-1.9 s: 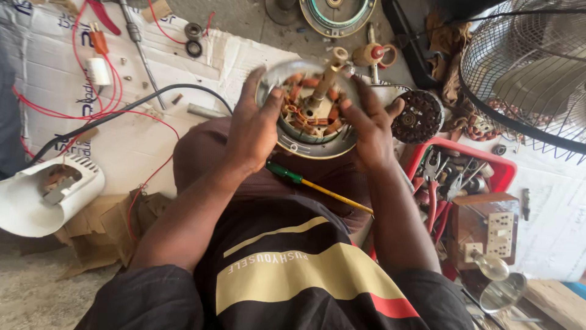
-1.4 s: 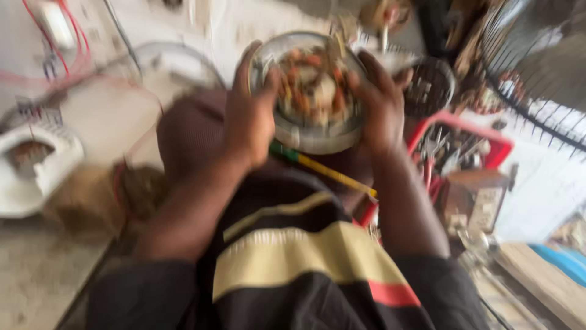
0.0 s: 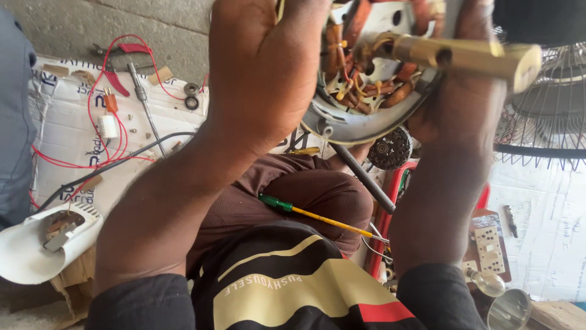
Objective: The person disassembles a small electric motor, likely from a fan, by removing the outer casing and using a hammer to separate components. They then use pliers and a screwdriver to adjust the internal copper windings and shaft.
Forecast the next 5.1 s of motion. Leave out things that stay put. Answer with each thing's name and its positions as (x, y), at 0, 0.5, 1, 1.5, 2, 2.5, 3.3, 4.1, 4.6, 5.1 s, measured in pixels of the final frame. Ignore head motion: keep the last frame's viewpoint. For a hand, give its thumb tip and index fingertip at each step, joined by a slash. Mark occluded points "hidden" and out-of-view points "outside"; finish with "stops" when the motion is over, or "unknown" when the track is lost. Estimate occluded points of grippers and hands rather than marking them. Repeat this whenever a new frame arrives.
fan motor half with copper windings, shaft and tan cover: (377, 55) (396, 48) (385, 135) (265, 138) (256, 137) (238, 108) (233, 105) (229, 96) (226, 101) (232, 104)
pliers with bright red handles: (427, 226) (427, 226) (427, 226) (427, 226) (427, 226) (427, 226) (427, 226) (428, 212) (418, 222) (433, 213)
left hand: outside/(324, 18) outside/(321, 39) (301, 232)/(353, 49) (248, 127)/(250, 124) (240, 130)/(243, 130) (240, 110)/(228, 102) (209, 109)/(204, 108) (212, 106)/(208, 102) (211, 109)/(206, 104) (213, 112)/(209, 108)
right hand: (471, 18)/(438, 12) (490, 22)/(437, 3) (490, 33)/outside (297, 125)/(289, 117) (276, 152)/(284, 124) (413, 212)/(409, 195) (442, 196)/(450, 195) (436, 247)/(437, 242) (413, 247)/(411, 256) (422, 239)/(425, 249)

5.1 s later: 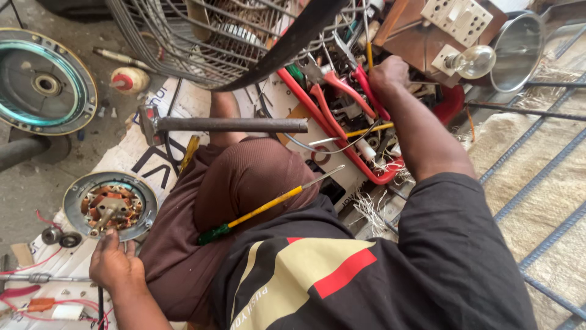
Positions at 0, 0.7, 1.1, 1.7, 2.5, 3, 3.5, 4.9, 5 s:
fan motor half with copper windings, shaft and tan cover: (110, 206) (97, 204) (103, 218) (112, 208) (112, 203) (107, 204) (100, 198) (85, 218) (85, 226)
thin metal rod: hidden hidden hidden hidden (96, 196) (49, 228) (65, 219) (27, 221) (26, 234)
pliers with bright red handles: (358, 73) (358, 73) (358, 73) (358, 73) hidden hidden hidden (388, 44) (393, 67)
left hand: (111, 236)/(105, 234) (92, 233)/(92, 232) (98, 245)/(99, 241) (99, 242)/(96, 236) (101, 223)/(98, 222) (105, 221)/(93, 221) (103, 217)/(89, 218) (40, 210)/(46, 198) (28, 225)/(40, 211)
right hand: (372, 64)/(383, 67) (451, 78)/(453, 71) (369, 59)/(375, 57) (383, 50)/(389, 52) (128, 178)/(113, 176) (68, 216)/(52, 219) (82, 216)/(67, 221) (394, 63)/(395, 50) (408, 86)/(392, 62)

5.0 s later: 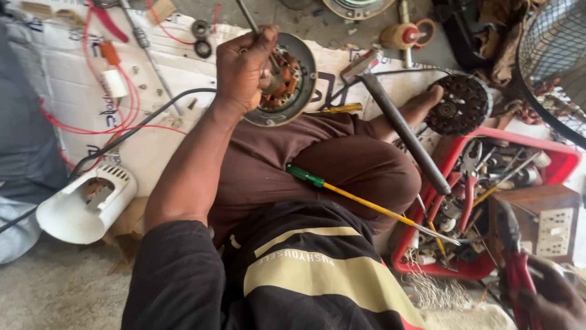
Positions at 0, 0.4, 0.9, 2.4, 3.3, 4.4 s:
fan motor half with copper windings, shaft and tan cover: (277, 80) (258, 89) (253, 81) (257, 87) (261, 88) (261, 92)
thin metal rod: (255, 32) (265, 46) (286, 58) (296, 64) (289, 60) (289, 61)
pliers with bright red handles: (515, 259) (400, 147) (470, 104) (328, 85) (378, 85) (482, 114)
left hand: (271, 34)/(278, 34) (281, 63)/(283, 55) (292, 77)/(291, 70) (295, 74)/(288, 82) (294, 76)/(283, 91) (292, 78)/(289, 84)
right hand: (516, 282)/(515, 255) (392, 200)/(408, 135) (342, 147)/(344, 89) (382, 132)/(389, 111) (383, 137)/(394, 45) (370, 121)/(370, 76)

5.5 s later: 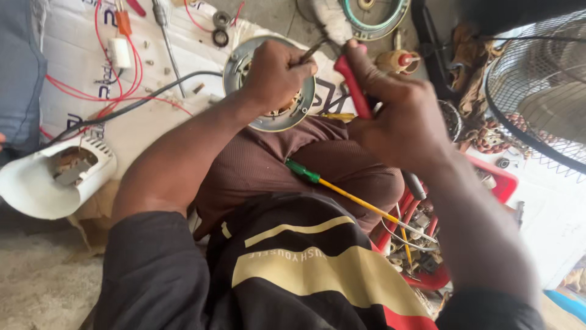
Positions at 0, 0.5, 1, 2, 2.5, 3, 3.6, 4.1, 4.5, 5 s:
fan motor half with copper windings, shaft and tan cover: (270, 84) (265, 83) (271, 85) (258, 81) (269, 71) (269, 71) (271, 70) (288, 96) (294, 128) (309, 117)
thin metal rod: (310, 51) (299, 54) (307, 52) (283, 58) (242, 73) (211, 84) stops
pliers with bright red handles: (346, 60) (423, 55) (400, 98) (373, 150) (372, 131) (334, 92) (333, 85) stops
left hand: (314, 69)/(308, 74) (315, 65)/(310, 68) (312, 68)/(310, 71) (292, 43)/(288, 57) (192, 71)/(176, 79) (210, 68)/(204, 66) (241, 37)/(243, 42) (250, 78)/(252, 85) (257, 108)/(259, 115) (261, 107)/(261, 108)
right hand: (357, 121)/(358, 43) (403, 128)/(411, 79) (395, 106)/(406, 68) (359, 175)/(365, 145) (361, 168)/(363, 137) (328, 120)/(345, 97) (299, 68)/(305, 70) (323, 105)/(313, 93) (331, 111)/(317, 103) (347, 111)/(342, 102)

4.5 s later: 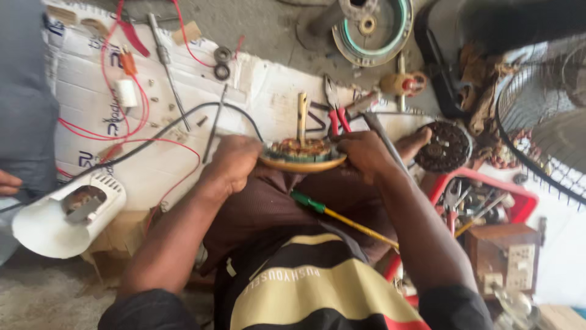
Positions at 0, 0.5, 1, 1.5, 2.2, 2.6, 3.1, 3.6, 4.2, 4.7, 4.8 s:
fan motor half with copper windings, shaft and tan cover: (302, 154) (317, 144) (331, 189) (362, 174) (361, 194) (357, 203) (353, 204) (355, 197) (360, 196) (368, 198) (367, 198)
left hand: (264, 138)/(266, 144) (269, 137)/(268, 137) (294, 182)/(304, 182) (309, 172)/(314, 157) (335, 194)/(338, 167) (335, 200)/(334, 180) (344, 204)/(341, 201) (335, 200)/(336, 191) (345, 193)/(341, 165) (359, 196)/(357, 164) (353, 199)/(352, 167)
right hand: (339, 136)/(325, 128) (356, 138)/(351, 128) (364, 180)/(357, 167) (404, 178)/(396, 171) (395, 207)/(395, 200) (388, 213)/(391, 198) (381, 221)/(380, 212) (400, 221)/(413, 192) (409, 206)/(402, 184) (411, 200)/(414, 173) (406, 192)/(410, 170)

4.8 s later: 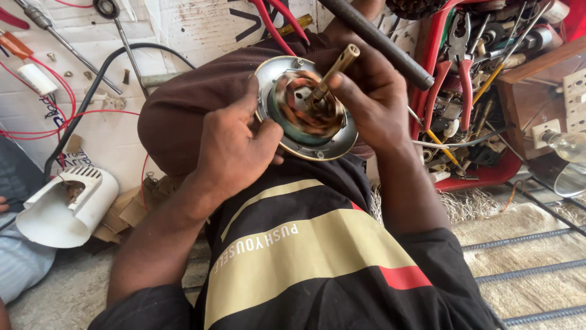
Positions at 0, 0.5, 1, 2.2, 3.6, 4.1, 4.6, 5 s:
fan motor half with copper windings, shaft and tan cover: (306, 108) (301, 108) (296, 107) (317, 122) (314, 128) (238, 104) (250, 94) (228, 72)
left hand: (271, 123)/(262, 78) (266, 125)/(253, 79) (258, 121)/(249, 77) (277, 150)/(279, 103) (273, 169)/(274, 121) (244, 110)/(246, 90) (199, 91)/(202, 79) (201, 118)/(211, 103)
right hand: (338, 83)/(342, 45) (317, 76)/(324, 61) (296, 87)/(313, 61) (360, 185)/(366, 171) (350, 181)/(357, 179) (297, 85)/(295, 58) (267, 42)/(260, 39) (267, 43)/(264, 49)

